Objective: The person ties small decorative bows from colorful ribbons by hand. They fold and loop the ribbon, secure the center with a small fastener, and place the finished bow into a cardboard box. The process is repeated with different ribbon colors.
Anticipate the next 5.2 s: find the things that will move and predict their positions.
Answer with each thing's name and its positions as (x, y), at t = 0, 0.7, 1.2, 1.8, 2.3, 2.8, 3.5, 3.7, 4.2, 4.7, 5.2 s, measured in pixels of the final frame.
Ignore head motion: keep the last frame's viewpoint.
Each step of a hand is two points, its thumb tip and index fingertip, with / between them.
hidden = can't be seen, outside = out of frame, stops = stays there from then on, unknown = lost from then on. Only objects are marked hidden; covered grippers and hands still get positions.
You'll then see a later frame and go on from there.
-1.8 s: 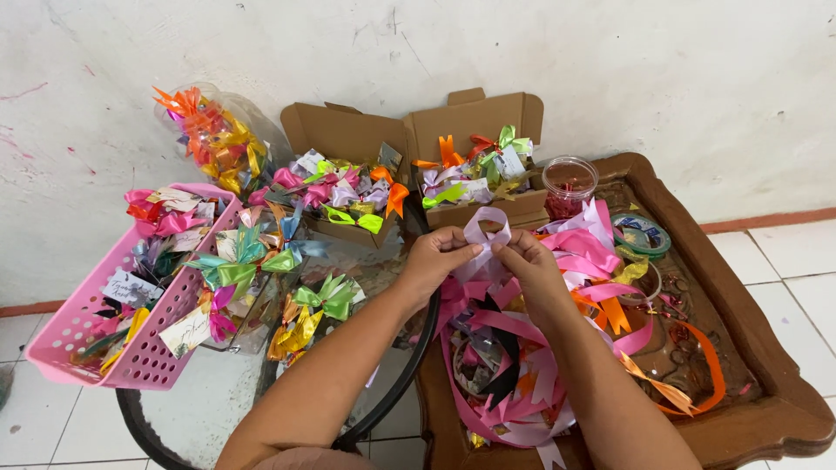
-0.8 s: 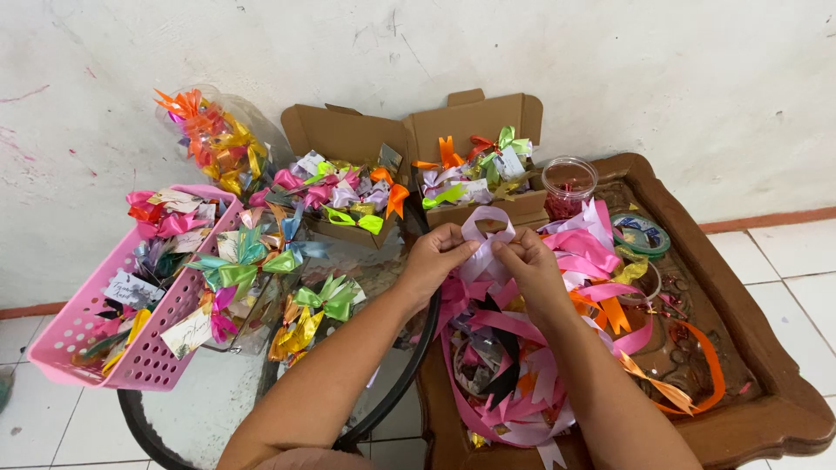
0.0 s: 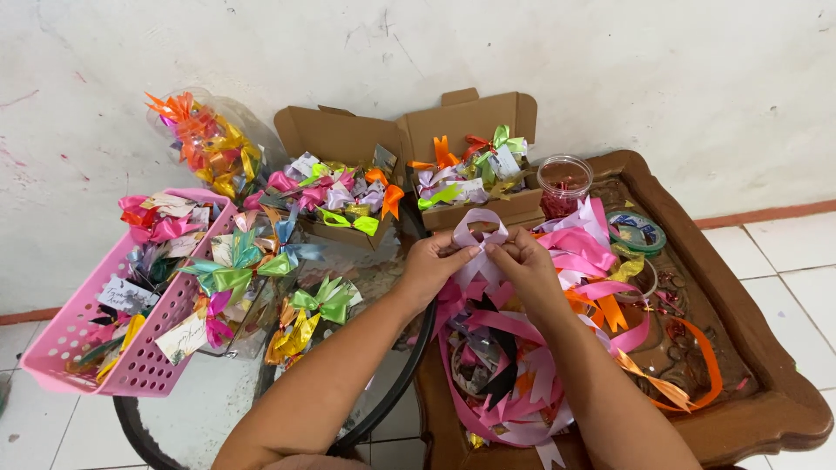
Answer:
lavender satin ribbon: (481, 244) (481, 248) (478, 255) (477, 265) (483, 260) (484, 260) (487, 260) (486, 260) (487, 259) (487, 264) (491, 274)
small metallic twist tie: hidden hidden hidden hidden hidden hidden hidden hidden hidden (530, 240) (492, 249)
left hand: (477, 253)/(477, 245) (481, 258)/(481, 251) (482, 262)/(479, 254) (479, 264)/(481, 255) (485, 268)/(485, 258) (484, 265)/(482, 257) (481, 266)/(481, 258) (480, 266)/(482, 258) (481, 266)/(481, 258) (481, 269)/(483, 260) (493, 279)/(492, 269)
right hand: (489, 249)/(491, 242) (488, 252)/(494, 233) (494, 256)/(496, 255) (494, 265)/(492, 254) (489, 268)/(493, 244) (553, 238)/(555, 229) (659, 275)/(660, 264) (654, 274)/(656, 267) (646, 263)/(648, 257) (536, 237)/(538, 224) (496, 250)/(501, 239)

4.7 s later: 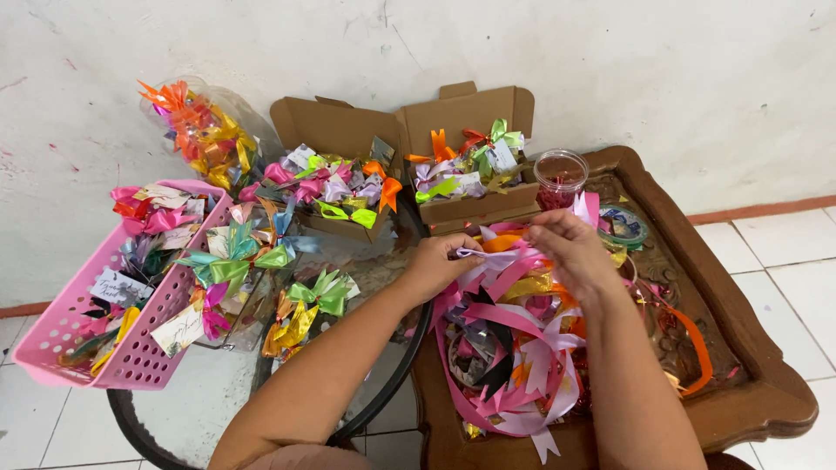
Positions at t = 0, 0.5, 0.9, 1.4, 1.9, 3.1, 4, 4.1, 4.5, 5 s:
lavender satin ribbon: (485, 258) (489, 268) (487, 266) (486, 273) (485, 268) (476, 259) (472, 244) (471, 244) (466, 242) (463, 238)
small metallic twist tie: (528, 235) (490, 243) (482, 241) (475, 240) (473, 232) hidden hidden hidden (466, 239) (460, 235)
left hand: (478, 264)/(481, 255) (490, 273)/(489, 263) (486, 267)/(485, 258) (484, 278)/(486, 272) (485, 275)/(485, 268) (477, 267)/(480, 257) (470, 251)/(471, 220) (468, 249)/(472, 224) (459, 244)/(464, 233) (458, 240)/(459, 227)
right hand: (534, 232)/(535, 219) (494, 244)/(499, 233) (488, 241)/(491, 232) (484, 242)/(489, 234) (501, 241)/(502, 230) (491, 259)/(491, 255) (484, 244)/(486, 248) (481, 245)/(483, 249) (468, 252)/(468, 256) (463, 251)/(466, 255)

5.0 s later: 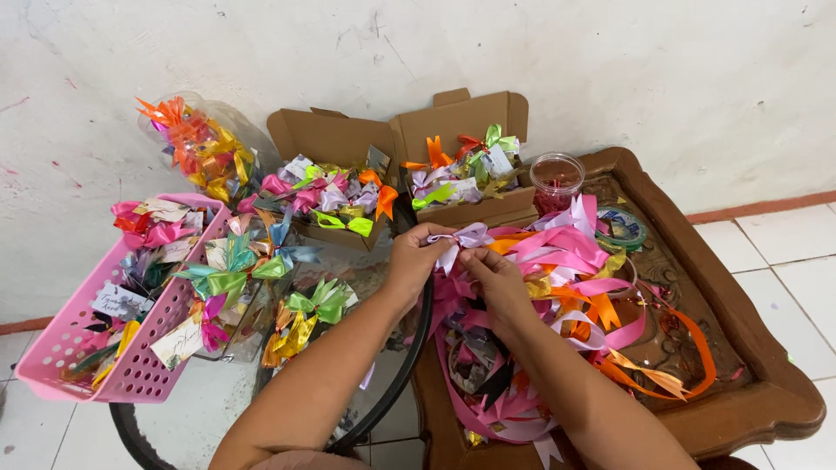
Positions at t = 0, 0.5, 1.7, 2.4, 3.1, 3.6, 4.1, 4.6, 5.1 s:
lavender satin ribbon: (458, 242) (461, 246) (473, 278) (468, 259) (471, 253) (468, 247) (468, 250) stops
small metallic twist tie: (456, 239) (459, 243) (473, 276) (468, 255) hidden hidden hidden hidden hidden
left hand: (454, 243)/(455, 231) (460, 248)/(458, 237) (473, 281)/(470, 272) (470, 262)/(471, 252) (466, 249)/(466, 248) (461, 239)/(461, 238) (461, 244)/(461, 239) (469, 249)/(468, 241) (469, 249)/(468, 242)
right hand: (460, 254)/(462, 258) (456, 254)/(463, 255) (478, 274)/(475, 267) (476, 264)/(477, 247) (470, 261)/(474, 230) (472, 260)/(480, 232) (473, 266)/(474, 227) (463, 269)/(470, 234) (464, 271)/(471, 233)

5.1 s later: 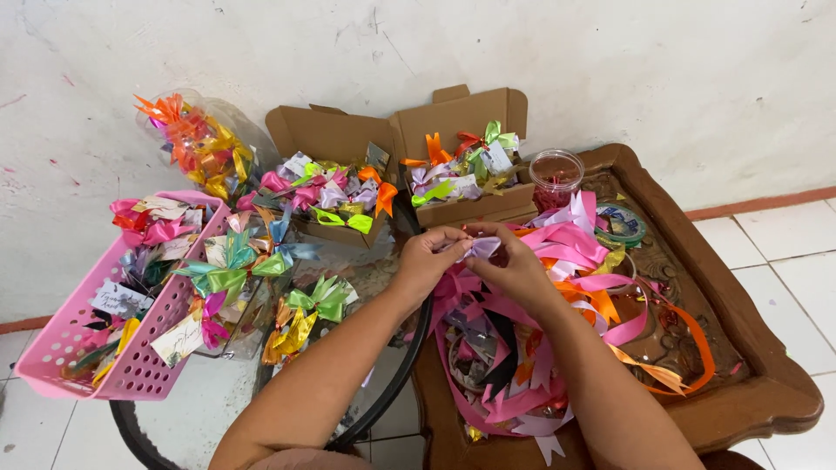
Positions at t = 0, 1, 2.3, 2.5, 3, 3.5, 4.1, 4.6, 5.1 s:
right hand: (465, 267)/(472, 229) (475, 247)/(478, 241) (471, 256)/(471, 242) (474, 256)/(474, 240) (471, 256)/(472, 241) (480, 255)/(476, 244) (473, 259)/(472, 244) (474, 253)/(476, 246) (475, 251)/(477, 245)

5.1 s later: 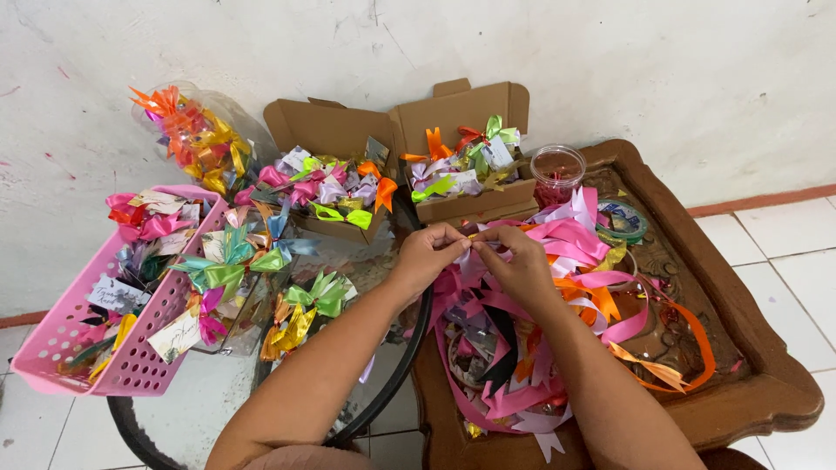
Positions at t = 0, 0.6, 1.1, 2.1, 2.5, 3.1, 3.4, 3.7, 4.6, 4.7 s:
lavender satin ribbon: (469, 257) (468, 252) (472, 244) (467, 243) (461, 232) (478, 230) (484, 195) (487, 152) (493, 156) (493, 156)
left hand: (467, 247)/(469, 243) (466, 244)/(469, 237) (470, 247)/(470, 238) (470, 242)/(467, 233) (454, 232)/(450, 222) (452, 224)/(454, 223) (452, 225)/(456, 229) (452, 222)/(456, 230) (469, 242)/(469, 233) (472, 245)/(472, 231)
right hand: (473, 247)/(475, 241) (467, 248)/(468, 236) (468, 250)/(476, 226) (462, 253)/(472, 257) (468, 244)/(472, 231) (487, 231)/(492, 234) (493, 198)/(498, 202) (467, 171)/(493, 150) (488, 266)/(489, 256) (483, 261)/(491, 253)

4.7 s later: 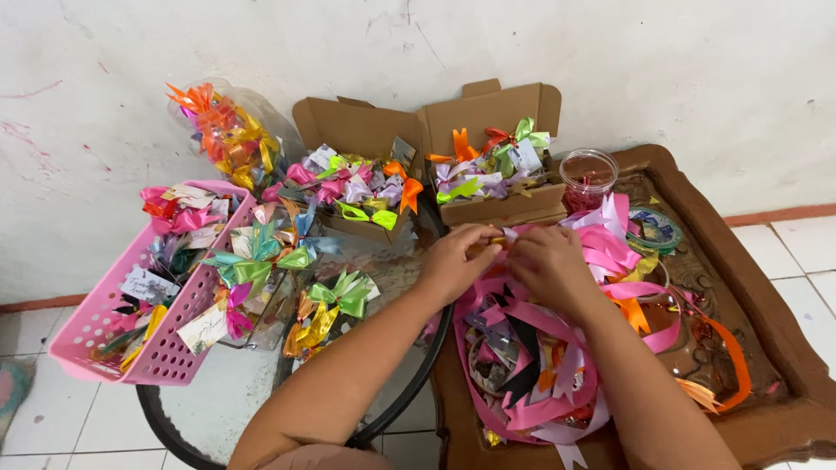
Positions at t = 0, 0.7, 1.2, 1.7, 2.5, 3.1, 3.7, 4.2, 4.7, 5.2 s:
lavender satin ribbon: (509, 236) (512, 233) (504, 211) (513, 207) (489, 225) (488, 220) (513, 216) (508, 197) (509, 187) (505, 187)
left hand: (497, 249)/(498, 235) (492, 248)/(498, 248) (463, 218)/(467, 220) (495, 250)/(494, 244) (495, 249)/(492, 240) (484, 245)/(490, 228) (467, 223)/(469, 219) (465, 223)/(466, 221) (475, 226)/(476, 227) (480, 233)/(480, 227)
right hand: (506, 266)/(514, 257) (537, 236)/(534, 235) (551, 238)/(547, 236) (537, 227)/(538, 220) (521, 235)/(501, 258) (499, 259)/(491, 277) (559, 208)/(524, 249) (523, 245)/(526, 231) (550, 227)/(545, 203) (541, 229)/(532, 210)

